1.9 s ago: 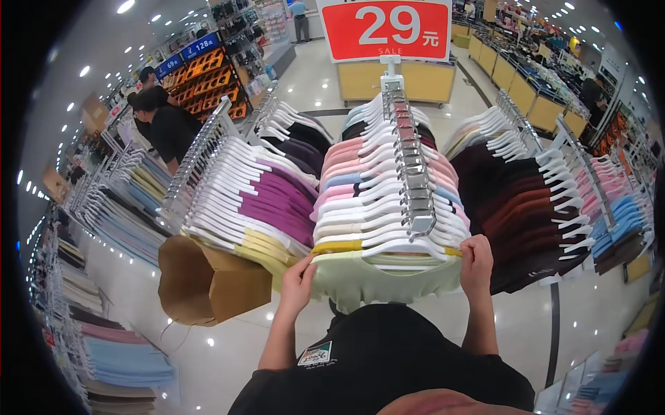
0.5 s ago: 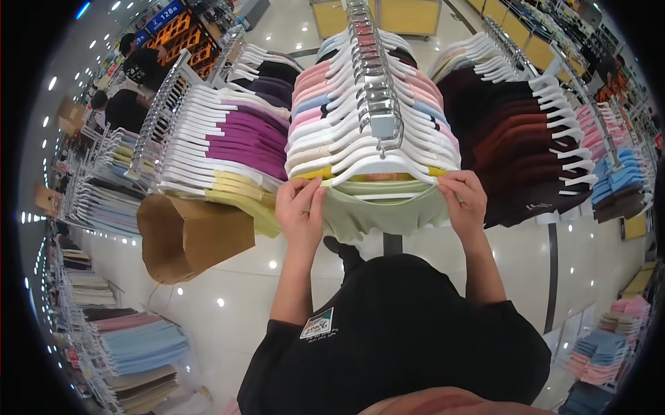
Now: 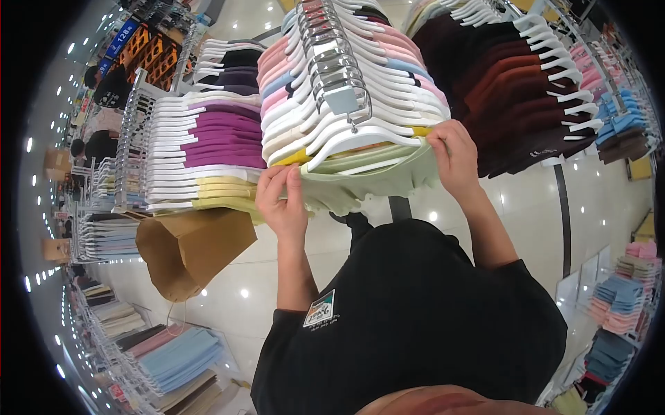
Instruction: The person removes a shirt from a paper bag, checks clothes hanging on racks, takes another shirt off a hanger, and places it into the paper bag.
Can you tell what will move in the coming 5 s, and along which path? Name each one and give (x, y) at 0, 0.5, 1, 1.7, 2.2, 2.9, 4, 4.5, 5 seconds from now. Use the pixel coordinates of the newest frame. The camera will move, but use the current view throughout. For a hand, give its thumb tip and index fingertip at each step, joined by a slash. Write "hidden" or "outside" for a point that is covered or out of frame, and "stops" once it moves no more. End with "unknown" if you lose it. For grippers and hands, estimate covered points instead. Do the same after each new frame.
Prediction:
left hand: (296, 169)/(295, 164) (310, 179)/(302, 168) (301, 186)/(293, 177) (308, 186)/(294, 172) (311, 201)/(287, 186) (305, 204)/(284, 188) (305, 223)/(285, 210) (318, 232)/(299, 218) (324, 234)/(308, 217)
right hand: (434, 137)/(436, 136) (436, 128)/(436, 125) (432, 137)/(436, 128) (458, 157)/(460, 143) (464, 153)/(466, 142) (390, 197)/(384, 180) (453, 151)/(454, 138) (455, 148)/(455, 136) (403, 187)/(400, 174)

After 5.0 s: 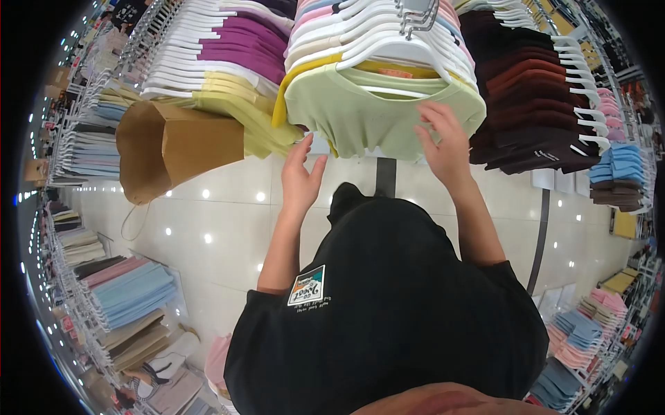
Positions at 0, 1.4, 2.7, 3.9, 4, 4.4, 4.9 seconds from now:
light green T-shirt on a hanger: (382, 116) (410, 161) (436, 160) (410, 148) (409, 146) (401, 132) (406, 120)
mustard yellow T-shirt on a hanger: (318, 62) (318, 62) (340, 96) (334, 90) (332, 89) (327, 87) (325, 86)
left hand: (324, 158)/(312, 136) (320, 159)/(324, 150) (309, 87)/(306, 82) (305, 91)/(306, 87) (304, 91)/(304, 87) (298, 108)/(299, 102) (285, 122)/(287, 121)
right hand: (424, 123)/(425, 108) (408, 170)/(407, 160) (470, 164)/(468, 156) (436, 147)/(435, 141) (431, 144)/(431, 137) (412, 132)/(413, 126) (403, 131)/(403, 125)

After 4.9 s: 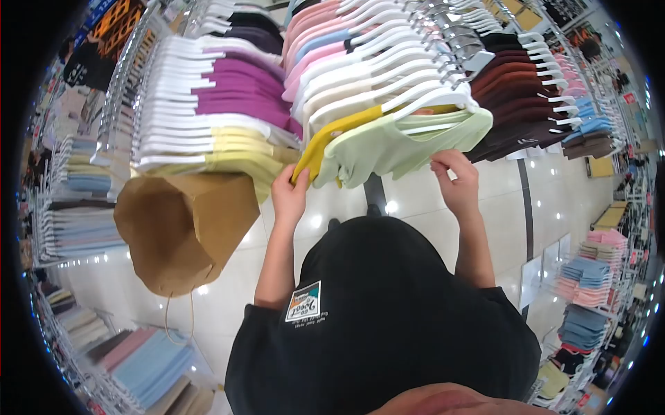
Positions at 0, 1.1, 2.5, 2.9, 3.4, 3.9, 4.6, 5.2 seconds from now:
brown paper bag: (185, 230) (185, 230) (176, 216) (178, 261) (221, 213) (337, 204) (497, 262) (520, 330)
left hand: (308, 170)/(307, 168) (269, 211)/(271, 209) (198, 237)/(205, 214) (199, 249)/(204, 226) (230, 244)/(239, 225) (320, 186)/(339, 182) (465, 257)/(470, 261) unknown
right hand: (435, 164)/(435, 158) (344, 169)/(340, 164) (233, 261)/(225, 257) (238, 296)/(228, 293) (290, 258)/(284, 252) (426, 271)/(439, 272) (513, 329)/(536, 331) (503, 356)/(509, 357)

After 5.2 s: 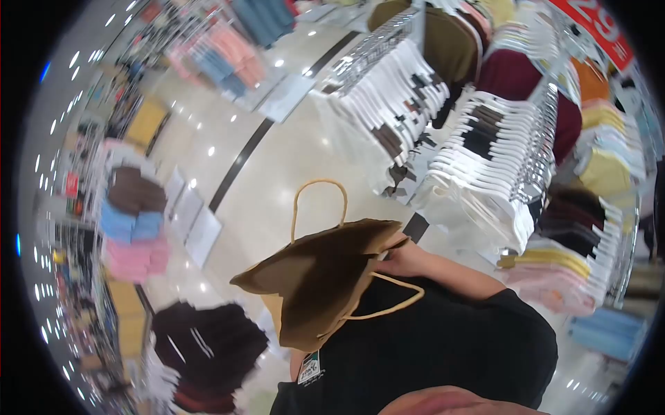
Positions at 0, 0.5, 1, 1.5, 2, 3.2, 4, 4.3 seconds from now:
brown paper bag: (317, 280) (332, 154) (430, 199) (392, 184) (471, 232) (566, 330) stops
right hand: (365, 269)/(359, 252) (382, 213)/(383, 205) (441, 257)/(446, 248) (435, 240)/(440, 230) (487, 283)/(491, 273) (562, 366)/(564, 360) (573, 374)/(574, 366) (572, 371)/(574, 364)

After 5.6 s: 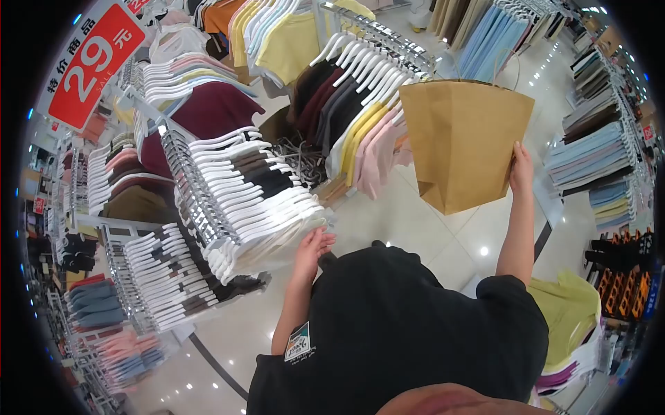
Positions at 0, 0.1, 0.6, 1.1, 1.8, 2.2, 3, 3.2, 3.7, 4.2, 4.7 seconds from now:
brown paper bag: (464, 143) (464, 141) (469, 135) (478, 138) (469, 138) (436, 130) (428, 137) stops
white sleeveless top: (283, 247) (283, 247) (283, 247) (283, 247) (283, 247) (283, 247) (283, 247) (283, 247) (282, 255) (296, 259) (293, 260)
left hand: (317, 229)/(325, 228) (326, 227)/(333, 226) (352, 231)/(357, 229) (361, 231)/(366, 230) (357, 238)/(362, 236) (353, 241)/(358, 238) (265, 270)/(271, 266) (230, 280)/(228, 277) (220, 279)/(216, 276) (238, 288)/(235, 284) (232, 295)/(232, 291)
right hand: (516, 143)/(507, 138) (510, 138)/(502, 135) (502, 123)/(493, 122) (508, 119)/(500, 119) (497, 115)/(488, 115) (483, 130)/(475, 129) (321, 214)/(319, 207) (297, 224)/(292, 216) (302, 237)/(299, 228) (315, 228)/(313, 221) (312, 226)/(308, 218)

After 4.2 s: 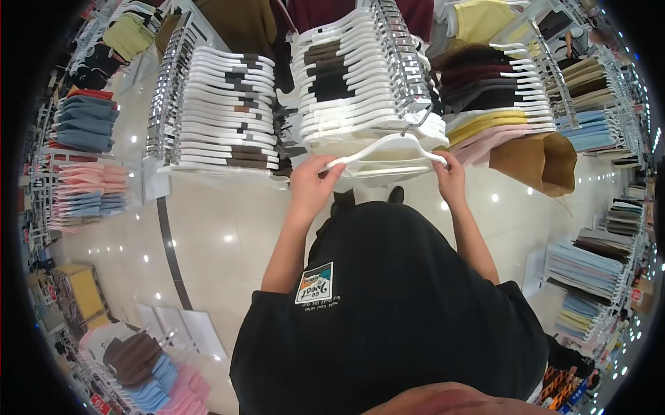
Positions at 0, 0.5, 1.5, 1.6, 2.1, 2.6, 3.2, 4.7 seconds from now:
white sleeveless top: (384, 176) (389, 174) (371, 195) (374, 193) (355, 195) (315, 204) (342, 193) (351, 199)
white plastic hanger: (395, 143) (401, 141) (367, 166) (369, 168) (362, 166) (388, 194) (414, 154) (388, 127)
left hand: (343, 166)/(337, 161) (342, 169)/(339, 165) (338, 185)/(332, 183) (337, 185)/(330, 184) (327, 187)/(327, 185) (360, 204)/(360, 194) (311, 177)/(316, 178) (352, 193)/(353, 190)
right hand: (435, 161)/(435, 155) (445, 158)/(445, 150) (438, 175)/(435, 170) (447, 173)/(442, 168) (432, 172)/(438, 157) (393, 200)/(394, 181) (430, 151)/(428, 137) (364, 207)/(360, 183)

